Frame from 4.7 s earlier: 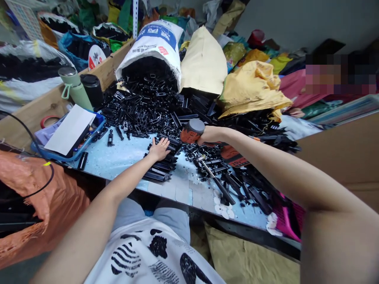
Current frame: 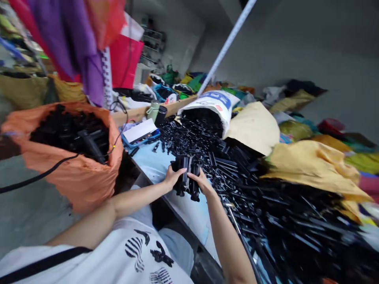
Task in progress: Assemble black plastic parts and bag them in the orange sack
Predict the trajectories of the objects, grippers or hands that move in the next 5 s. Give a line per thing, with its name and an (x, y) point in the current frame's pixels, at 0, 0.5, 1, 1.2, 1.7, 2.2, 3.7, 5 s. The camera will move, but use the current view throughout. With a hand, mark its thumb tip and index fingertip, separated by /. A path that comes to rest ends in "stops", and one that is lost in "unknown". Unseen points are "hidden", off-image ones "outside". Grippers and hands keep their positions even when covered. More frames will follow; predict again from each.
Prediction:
bunch of assembled black plastic parts: (187, 175) (84, 111) hidden hidden hidden hidden hidden hidden
orange woven sack: (74, 154) (74, 154) (82, 159) (79, 159) (78, 159) (77, 160) (136, 156) (136, 156)
right hand: (188, 173)/(190, 165) (87, 111)/(93, 109) (107, 120)/(114, 122) (115, 137)/(116, 129) (119, 140)/(122, 144) (101, 142)/(109, 149) (167, 184)/(165, 184) (230, 168)/(228, 167)

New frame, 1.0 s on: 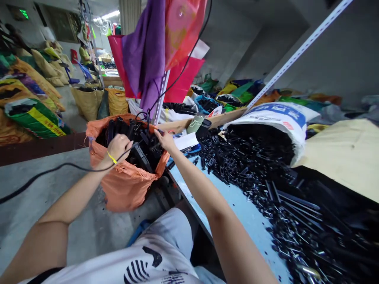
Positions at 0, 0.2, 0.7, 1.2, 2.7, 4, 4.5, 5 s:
orange woven sack: (127, 164) (125, 164) (126, 165) (127, 167) (184, 176) stops
left hand: (132, 145)/(129, 144) (136, 173)/(132, 169) (127, 169)/(123, 174) (133, 176)/(128, 175) (208, 168)/(202, 159) (220, 168)/(215, 165) (243, 182)/(237, 184) (338, 182)/(323, 181)
right hand: (157, 133)/(160, 135) (163, 151)/(164, 142) (164, 153)/(167, 158) (149, 154)/(155, 161) (213, 214)/(210, 213) (312, 215)/(305, 212) (300, 216)/(294, 209) (192, 235)/(183, 234)

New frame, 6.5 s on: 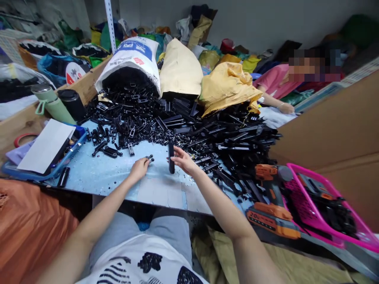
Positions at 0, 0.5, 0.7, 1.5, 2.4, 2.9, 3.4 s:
short black plastic hinge link: (147, 160) (144, 176) stops
long black slotted plastic bar: (171, 157) (170, 181) stops
left hand: (150, 164)/(152, 164) (145, 180)/(140, 168) (118, 161)/(110, 152) (34, 140)/(20, 135) (50, 143)/(21, 133) (54, 142)/(28, 134) (98, 156)/(93, 149)
right hand: (171, 158)/(171, 149) (175, 187)/(176, 178) (169, 187)/(170, 178) stops

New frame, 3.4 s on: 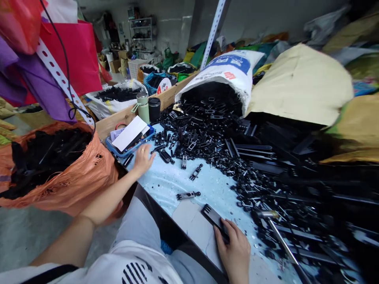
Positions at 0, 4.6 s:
short black plastic hinge link: (188, 196) (201, 184)
long black slotted plastic bar: (216, 222) (213, 203)
left hand: (155, 154)/(154, 147) (202, 201)/(208, 192)
right hand: (216, 228)/(221, 218) (205, 205)/(200, 188)

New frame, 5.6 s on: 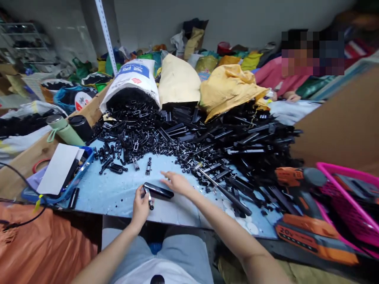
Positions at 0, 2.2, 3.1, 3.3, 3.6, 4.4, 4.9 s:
short black plastic hinge link: (149, 199) hidden hidden hidden (157, 205) stops
long black slotted plastic bar: (159, 190) (157, 197) (153, 198) (151, 198) (166, 195) stops
long black slotted plastic bar: hidden (147, 167) (175, 204) (175, 202) (186, 203) (192, 206) (192, 206)
left hand: (146, 191)/(142, 183) (164, 198)/(165, 193) (172, 209)/(169, 195) (172, 209)/(167, 196) (174, 173)/(174, 166) (152, 179)/(152, 180) (154, 191)/(152, 191)
right hand: (162, 178)/(160, 171) (150, 173)/(148, 166) (177, 206)/(179, 203) (177, 205)/(179, 201) (186, 207)/(186, 201) (179, 154)/(178, 154) (179, 166)/(177, 164)

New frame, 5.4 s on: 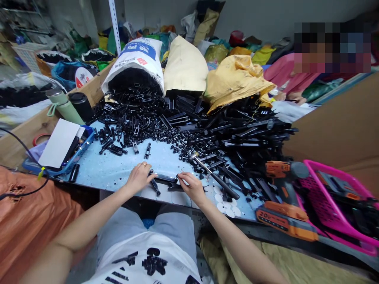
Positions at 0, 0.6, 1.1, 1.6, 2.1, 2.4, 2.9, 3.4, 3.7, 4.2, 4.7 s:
long black slotted plastic bar: (164, 179) (162, 179) (162, 178) (156, 182) (168, 180) (174, 220) (181, 173) (157, 147) stops
long black slotted plastic bar: (184, 188) (181, 186) (180, 187) (189, 190) (180, 189) (193, 223) hidden hidden hidden hidden hidden
long black slotted plastic bar: hidden hidden hidden hidden hidden hidden hidden (169, 120) (174, 132) (180, 171) (177, 179)
short black plastic hinge link: hidden hidden hidden hidden hidden hidden hidden hidden hidden (146, 161) (146, 175)
left hand: (156, 174)/(152, 170) (175, 190)/(174, 179) (175, 193)/(175, 181) (157, 185)/(154, 188) (170, 188)/(167, 177) (175, 208)/(169, 205) (186, 185)/(184, 166) (143, 132)/(139, 130) (140, 130)/(136, 128) (146, 163)/(149, 158) (147, 175)/(149, 170)
right hand: (181, 179)/(177, 177) (181, 183)/(175, 179) (179, 188)/(175, 179) (153, 181)/(148, 172) (181, 192)/(190, 189) (202, 217)/(200, 215) (178, 148)/(176, 145) (168, 123)/(169, 121) (170, 138)/(168, 132) (179, 175)/(186, 165) (177, 182)/(180, 168)

